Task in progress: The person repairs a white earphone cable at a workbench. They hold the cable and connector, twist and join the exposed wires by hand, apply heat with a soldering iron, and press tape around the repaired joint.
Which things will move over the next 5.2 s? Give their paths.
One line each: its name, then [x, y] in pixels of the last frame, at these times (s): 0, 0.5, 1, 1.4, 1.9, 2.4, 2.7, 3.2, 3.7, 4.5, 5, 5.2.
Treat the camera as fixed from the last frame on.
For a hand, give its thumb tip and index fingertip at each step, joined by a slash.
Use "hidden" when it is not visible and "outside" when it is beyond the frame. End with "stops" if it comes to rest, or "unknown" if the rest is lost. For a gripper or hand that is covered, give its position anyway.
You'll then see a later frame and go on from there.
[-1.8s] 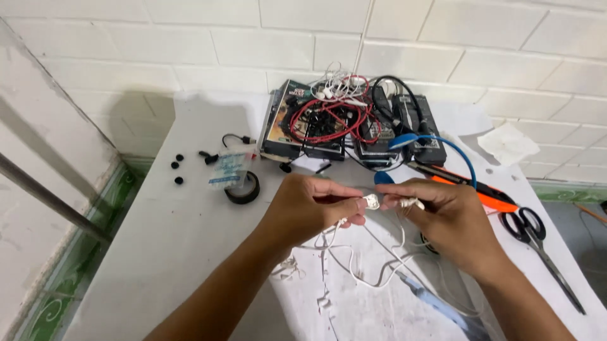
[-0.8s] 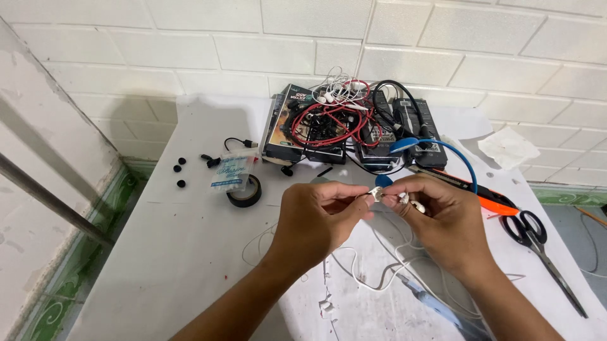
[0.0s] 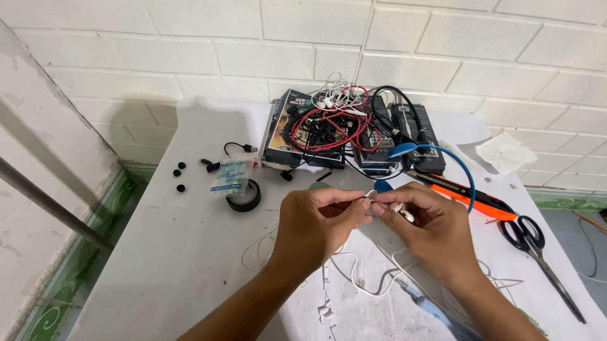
right hand: [376, 212]/[374, 202] [379, 209]/[379, 199] [381, 213]/[390, 191] [378, 209]/[373, 200] [382, 205]/[377, 196] [382, 207]/[382, 198] [382, 207]/[382, 196] [383, 206]/[383, 194] [386, 204]/[374, 197] [387, 219]/[375, 190] [407, 214]/[400, 203] [401, 212]/[394, 205]

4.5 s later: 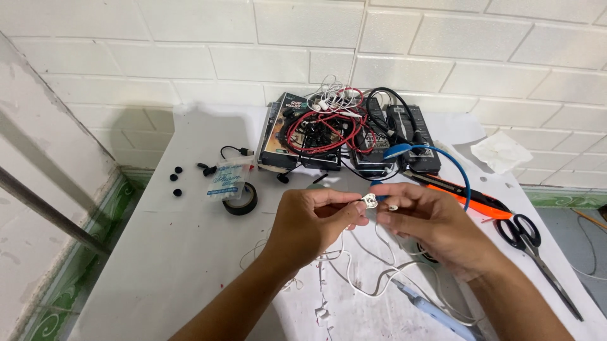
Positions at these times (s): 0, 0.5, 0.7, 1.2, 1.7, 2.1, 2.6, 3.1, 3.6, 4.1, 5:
white earphone cable with inline control: [370, 201] [371, 204] [374, 207] [377, 210] [376, 211] [376, 210] [375, 207] [371, 210] [370, 210] [374, 213] [368, 209]
right hand: [383, 222]/[371, 193] [403, 217]/[396, 206] [398, 215]/[390, 208] [393, 212]/[386, 212] [391, 212]/[382, 214] [389, 211]/[379, 216] [391, 197]/[377, 214] [381, 208]/[371, 211] [378, 214]/[370, 209] [391, 199]/[381, 194] [413, 194]/[421, 171]

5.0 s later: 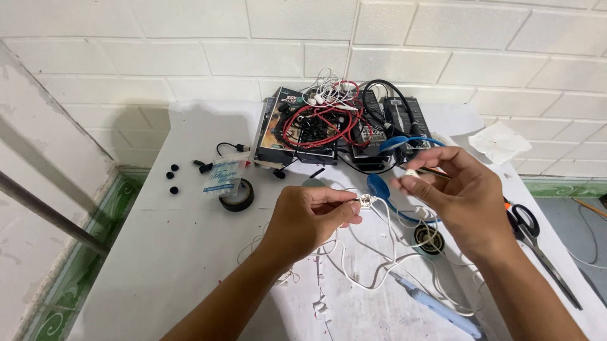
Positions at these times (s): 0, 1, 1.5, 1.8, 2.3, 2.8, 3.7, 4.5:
left hand: [355, 214]/[355, 202] [355, 211]/[355, 201] [352, 203]/[352, 195] [352, 205]/[355, 197] [351, 206]/[358, 198] [354, 201]/[356, 202] [354, 199]/[357, 198] [355, 200]/[358, 189]
right hand: [410, 185]/[418, 162] [374, 207]/[382, 194] [366, 205]/[378, 195] [369, 207]/[380, 191] [365, 211]/[376, 196] [365, 212]/[374, 198] [368, 210]/[369, 193] [371, 208]/[370, 195]

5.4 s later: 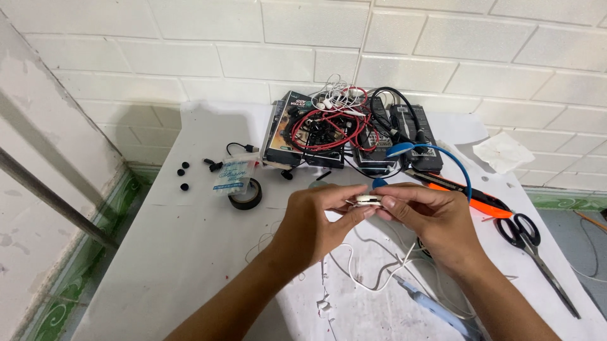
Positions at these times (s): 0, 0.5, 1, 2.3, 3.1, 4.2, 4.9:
white earphone cable with inline control: [368, 200] [368, 200] [369, 199] [370, 198] [370, 198] [372, 194] [376, 190]
left hand: [369, 212]/[368, 185] [365, 207]/[371, 188] [366, 206]/[369, 186] [365, 205]/[371, 188] [364, 205]/[367, 188] [370, 217]/[361, 182] [353, 197]/[360, 184]
right hand: [386, 203]/[382, 193] [381, 204]/[379, 194] [378, 215]/[383, 196] [373, 212]/[381, 189] [376, 214]/[383, 191] [381, 206]/[390, 189] [386, 199]/[394, 184]

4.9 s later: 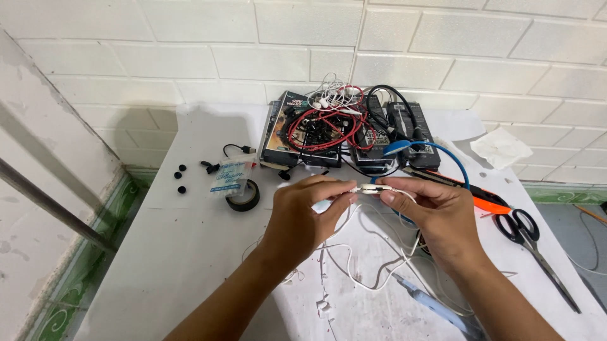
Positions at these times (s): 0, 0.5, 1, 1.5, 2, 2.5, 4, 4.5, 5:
white earphone cable with inline control: [372, 189] [370, 189] [369, 190] [365, 193] [364, 192] [368, 193] [366, 200] stops
left hand: [349, 195]/[355, 182] [350, 192]/[359, 184] [352, 193]/[356, 185] [365, 204]/[357, 193] [363, 200]/[358, 192] [362, 199]/[360, 192] [362, 200]/[359, 195] [358, 199]/[363, 191] [348, 205]/[362, 205]
right hand: [383, 197]/[390, 181] [384, 202]/[391, 185] [382, 204]/[389, 187] [376, 205]/[385, 188] [374, 204]/[380, 191] [377, 197]/[382, 187] [377, 204]/[373, 192] stops

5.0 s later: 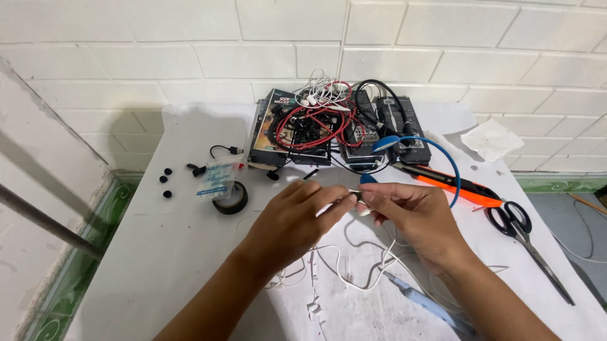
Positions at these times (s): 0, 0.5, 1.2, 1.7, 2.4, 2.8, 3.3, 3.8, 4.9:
left hand: [338, 202]/[353, 202] [346, 202]/[346, 185] [341, 197]/[350, 200] [343, 201]/[347, 194] [344, 201]/[354, 195] [349, 207]/[355, 187] [336, 201]/[337, 192] [338, 198]/[338, 190] [338, 202]/[349, 187]
right hand: [368, 201]/[363, 190] [365, 204]/[365, 190] [364, 204]/[363, 190] [364, 203]/[362, 191] [363, 207]/[361, 194] [367, 211]/[368, 199] [366, 209]/[368, 197] stops

